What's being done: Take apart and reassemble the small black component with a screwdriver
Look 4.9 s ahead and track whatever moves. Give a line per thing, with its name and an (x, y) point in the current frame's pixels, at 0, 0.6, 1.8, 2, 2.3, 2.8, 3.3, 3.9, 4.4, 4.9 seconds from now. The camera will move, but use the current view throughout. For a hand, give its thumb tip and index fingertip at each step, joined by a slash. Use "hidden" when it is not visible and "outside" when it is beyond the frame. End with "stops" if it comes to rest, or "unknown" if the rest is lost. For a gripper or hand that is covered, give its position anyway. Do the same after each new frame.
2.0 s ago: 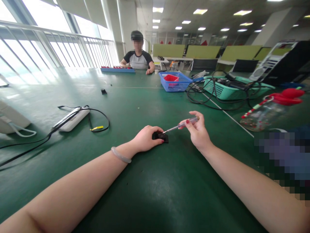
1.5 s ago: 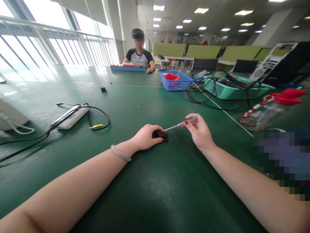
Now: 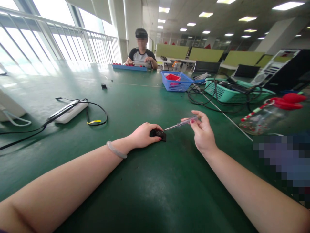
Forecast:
right hand: (191, 119)/(192, 113) (190, 119)/(191, 114) (189, 119)/(191, 112) (189, 119)/(191, 112) (189, 119)/(192, 112) (188, 120)/(189, 115) (189, 120)/(190, 116) (188, 119)/(189, 115) (187, 119)/(188, 117) (188, 120)/(190, 118)

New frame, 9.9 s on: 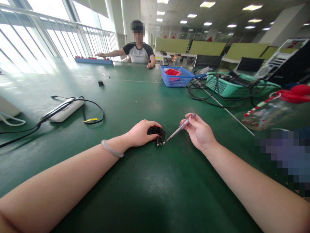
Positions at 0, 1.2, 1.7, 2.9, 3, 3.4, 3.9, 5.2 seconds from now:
clear-handled screwdriver: (181, 127) (184, 122) (178, 126) (181, 127) (179, 129) (176, 127) (189, 124) hidden
small black component housing: (158, 132) (160, 132) (160, 133) (160, 133) (160, 133) (160, 131) (159, 132) (133, 157)
left hand: (158, 136)/(162, 129) (159, 137)/(164, 127) (160, 138)/(164, 127) (160, 138)/(164, 127) (160, 138)/(164, 126) (160, 135)/(164, 124) (150, 126)/(155, 121) (135, 165)/(141, 152)
right hand: (189, 115)/(188, 116) (187, 117)/(189, 116) (176, 127)/(177, 122) (183, 128)/(182, 125) (179, 130)/(178, 128) (175, 128)/(175, 126) (193, 119)/(191, 118) unknown

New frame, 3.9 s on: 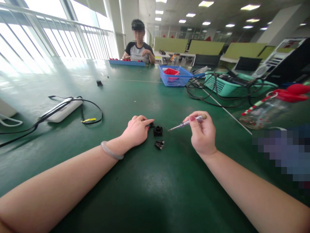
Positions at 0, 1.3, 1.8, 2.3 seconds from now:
small black component housing: (158, 131) (131, 156) (59, 143) (62, 142)
small black part with metal pins: (159, 145) hidden (42, 153) (46, 145)
left hand: (149, 126)/(154, 120) (134, 165)/(139, 152) (62, 152)/(64, 129) (41, 135)/(47, 126)

